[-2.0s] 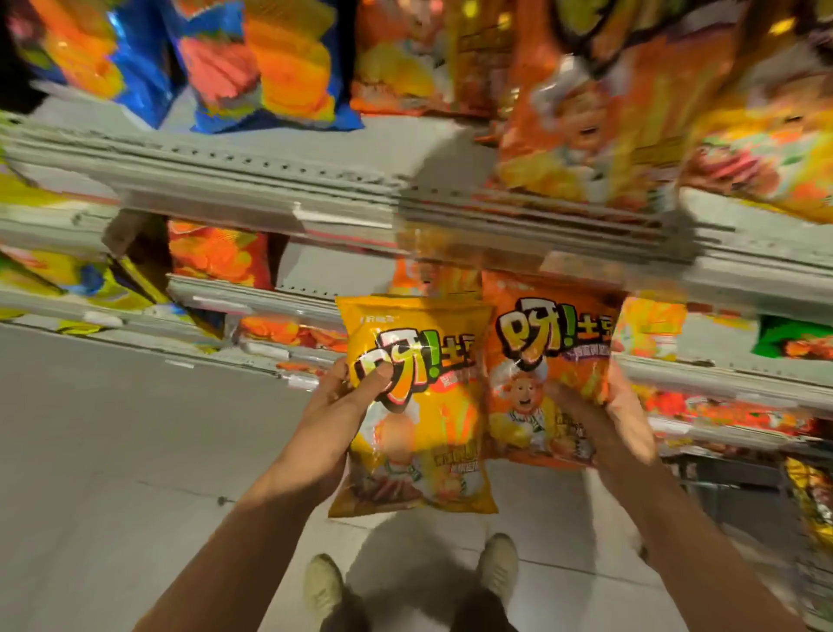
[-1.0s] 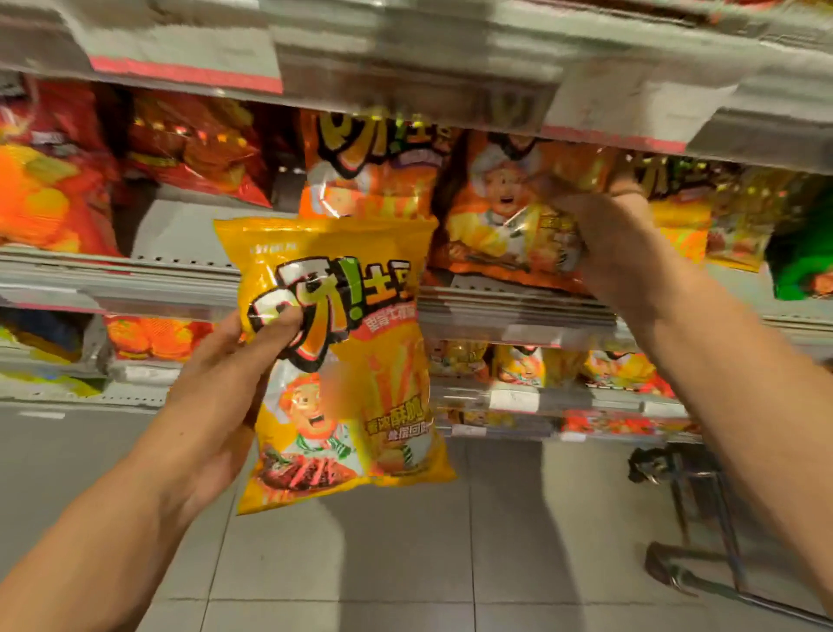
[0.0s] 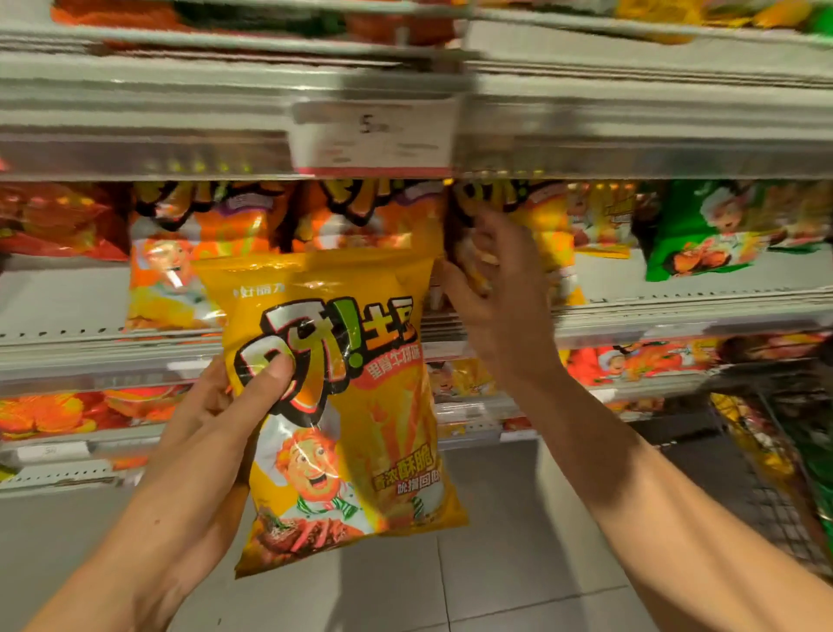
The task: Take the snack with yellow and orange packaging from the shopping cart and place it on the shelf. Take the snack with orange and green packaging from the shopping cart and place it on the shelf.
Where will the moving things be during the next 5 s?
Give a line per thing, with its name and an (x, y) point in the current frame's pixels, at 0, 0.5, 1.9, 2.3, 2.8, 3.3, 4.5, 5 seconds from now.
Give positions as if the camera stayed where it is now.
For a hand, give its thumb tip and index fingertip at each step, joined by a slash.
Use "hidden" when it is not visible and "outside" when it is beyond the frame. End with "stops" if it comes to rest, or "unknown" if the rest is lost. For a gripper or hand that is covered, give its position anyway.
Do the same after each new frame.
yellow potato stick snack bag: (341, 404) (644, 264) (604, 261) stops
left hand: (287, 374)/(293, 340) (638, 190)/(645, 205) (783, 359)/(726, 286) outside outside outside outside unknown
right hand: (439, 264)/(468, 211) (737, 247)/(738, 212) (820, 319)/outside outside outside outside outside unknown

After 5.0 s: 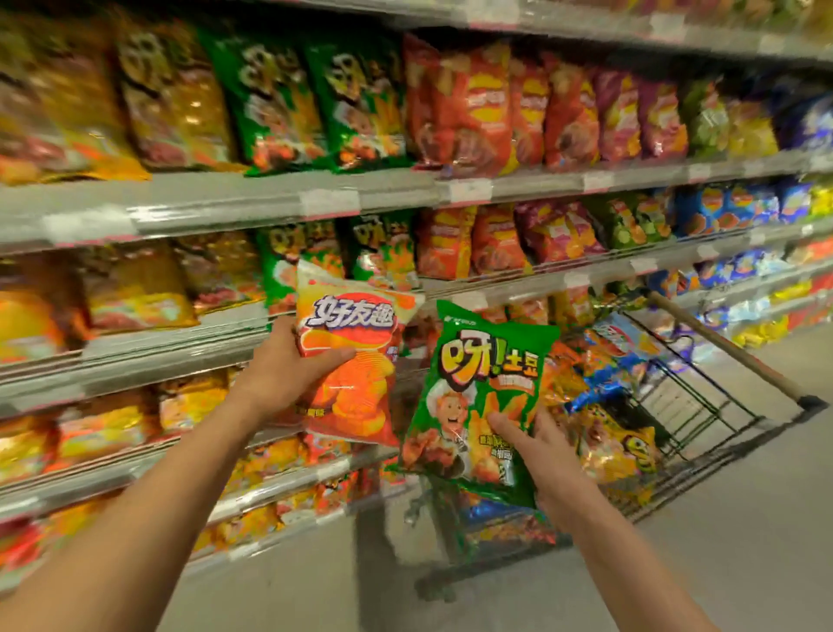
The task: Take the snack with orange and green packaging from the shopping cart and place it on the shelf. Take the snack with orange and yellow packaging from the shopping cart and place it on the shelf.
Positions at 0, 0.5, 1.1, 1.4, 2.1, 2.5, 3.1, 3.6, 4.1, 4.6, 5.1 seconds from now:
orange and cream chip bag: (349, 358) (238, 481) (291, 438) (293, 427) (245, 426) (131, 490) outside outside outside stops
green potato stick snack bag: (479, 401) (364, 490) (358, 385) (348, 365) (340, 368) stops
left hand: (352, 351)/(316, 330) (241, 471)/(208, 464) (289, 430)/(274, 424) (292, 422)/(273, 418) (244, 424)/(217, 425) (110, 481)/(92, 485) outside outside outside (144, 490)/(140, 457) (521, 401)/(516, 382)
right hand: (488, 414)/(498, 393) (370, 504)/(377, 480) (370, 385)/(364, 375) (359, 362)/(359, 359) (353, 374)/(378, 359) (261, 442)/(267, 422) outside outside outside (180, 479)/(193, 446) (568, 416)/(586, 400)

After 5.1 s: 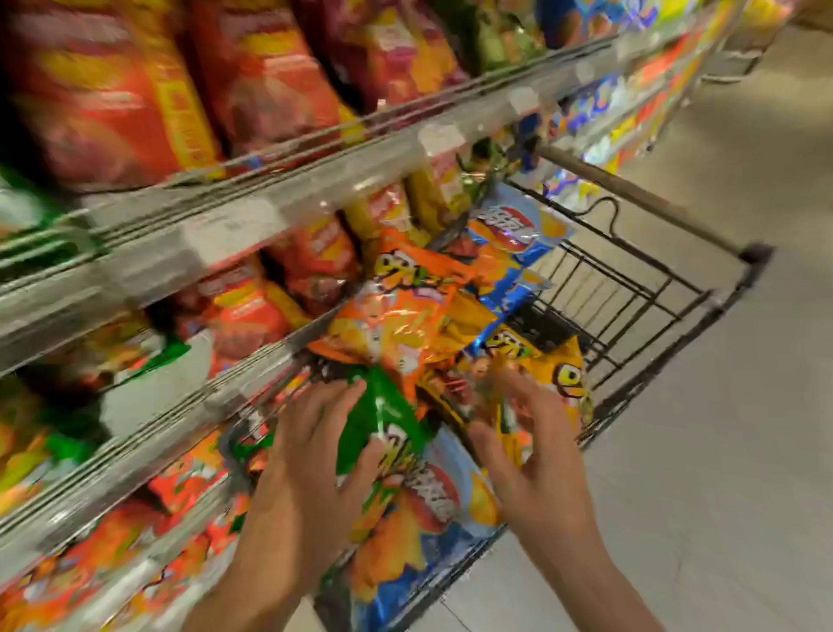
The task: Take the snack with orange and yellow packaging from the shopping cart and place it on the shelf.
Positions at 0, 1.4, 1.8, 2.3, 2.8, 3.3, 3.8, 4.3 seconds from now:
orange potato stick snack bag: (397, 310) (481, 325) outside hidden hidden hidden hidden hidden
yellow potato stick snack bag: (536, 384) (562, 379) (718, 382) hidden hidden hidden hidden hidden
left hand: (389, 428)/(370, 380) (555, 321)/(459, 275) unknown
right hand: (484, 421)/(505, 373) (554, 364)/(544, 372) (768, 438)/(619, 336) unknown

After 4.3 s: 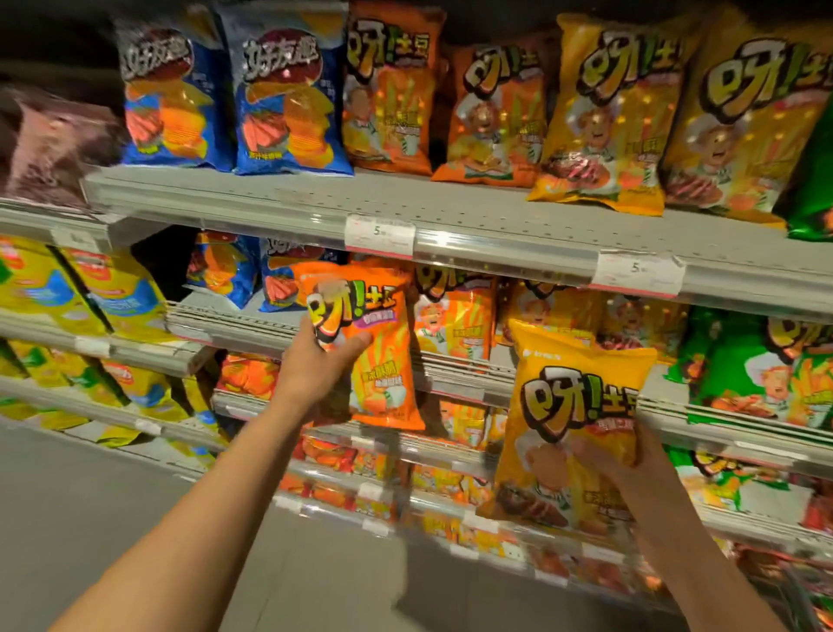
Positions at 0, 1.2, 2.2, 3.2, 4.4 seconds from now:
orange potato stick snack bag: (364, 341) (368, 303) (386, 301) stops
yellow potato stick snack bag: (573, 433) (538, 394) (534, 335) (548, 336) (550, 333)
left hand: (368, 337)/(346, 319) (355, 264)/(355, 281) (487, 354)/(477, 322) (513, 359)/(483, 323) (555, 394)/(540, 320)
right hand: (574, 441)/(591, 403) (532, 405)/(560, 382) (542, 308)/(545, 320) (543, 336)/(572, 318) (555, 336)/(563, 314)

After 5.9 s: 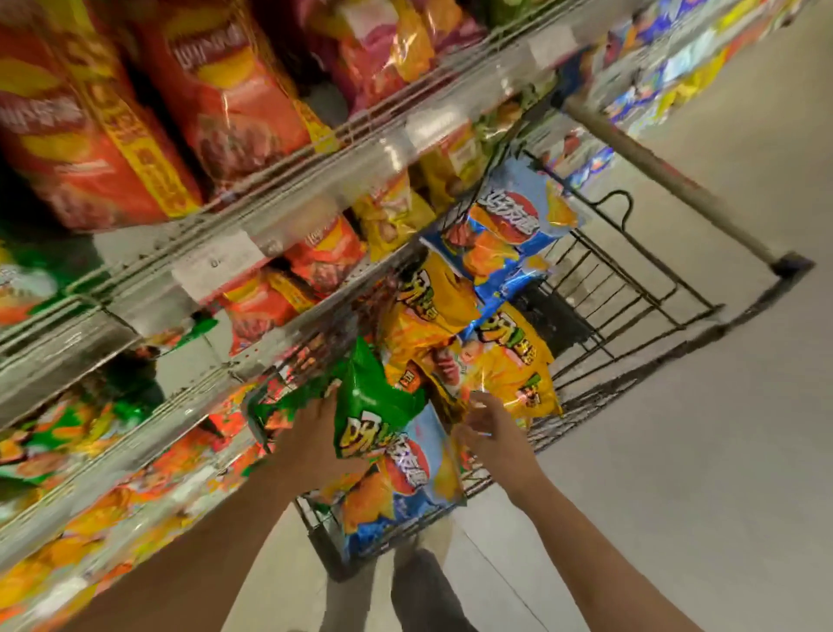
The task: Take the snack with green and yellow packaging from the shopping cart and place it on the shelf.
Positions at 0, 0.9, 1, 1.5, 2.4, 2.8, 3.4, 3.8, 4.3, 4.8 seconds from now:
green potato stick snack bag: (364, 417) (291, 422) (275, 433) outside (134, 481) (179, 367) (163, 356) (151, 365) (130, 374) (130, 374)
yellow potato stick snack bag: (427, 306) (432, 337) (447, 346) (334, 527) (327, 433) (358, 395) (318, 407) (304, 428) (298, 446) (171, 509)
left hand: (369, 457)/(329, 384) (302, 434)/(267, 408) (286, 448)/(251, 419) outside (122, 465)/(122, 449) (162, 354)/(159, 366) (141, 343)/(139, 350) (145, 361)/(123, 355) (182, 427)/(147, 390) (3, 604)/(54, 549)
right hand: (458, 427)/(468, 398) (441, 354)/(445, 351) (456, 370)/(459, 365) (383, 526)/(376, 502) (360, 425)/(357, 408) (383, 381)/(381, 369) (343, 394)/(337, 380) (331, 415)/(324, 397) (324, 437)/(315, 421) (198, 487)/(192, 461)

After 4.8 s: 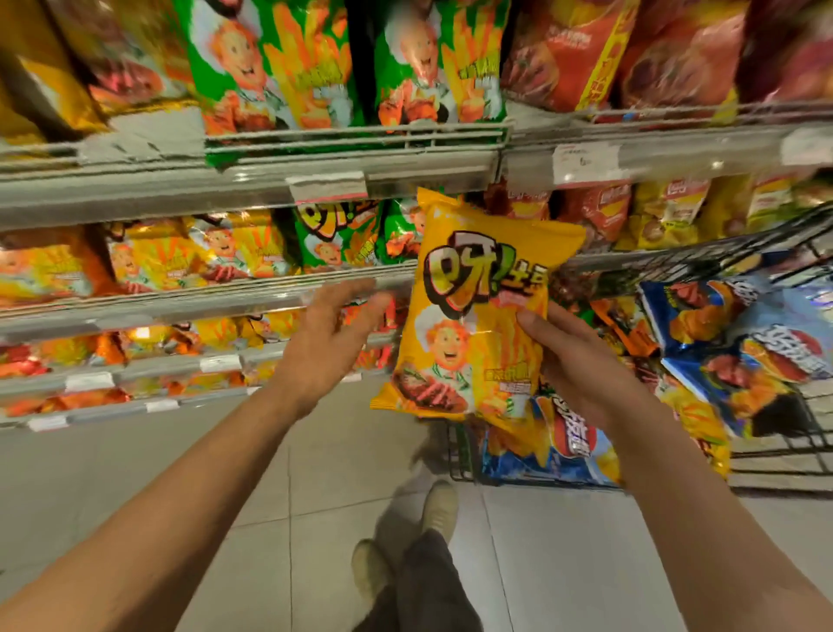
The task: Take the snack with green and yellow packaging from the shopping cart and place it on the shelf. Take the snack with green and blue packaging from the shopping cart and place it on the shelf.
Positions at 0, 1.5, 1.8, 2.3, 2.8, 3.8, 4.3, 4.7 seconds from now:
yellow potato stick snack bag: (479, 319) (150, 95) (124, 84) (97, 66) (105, 74) hidden hidden hidden
left hand: (389, 300)/(390, 295) (78, 141)/(36, 59) (69, 107)/(49, 21) (134, 163)/(108, 68) (186, 187)/(203, 131) (560, 345)/(567, 306) (570, 429)/(562, 387) (575, 410)/(571, 381)
right hand: (520, 313)/(502, 297) (134, 43)/(151, 37) (132, 63)/(166, 4) (125, 97)/(147, 15) (238, 57)/outside (642, 426)/(658, 411) (753, 371)/(788, 375) (749, 370)/(760, 372)

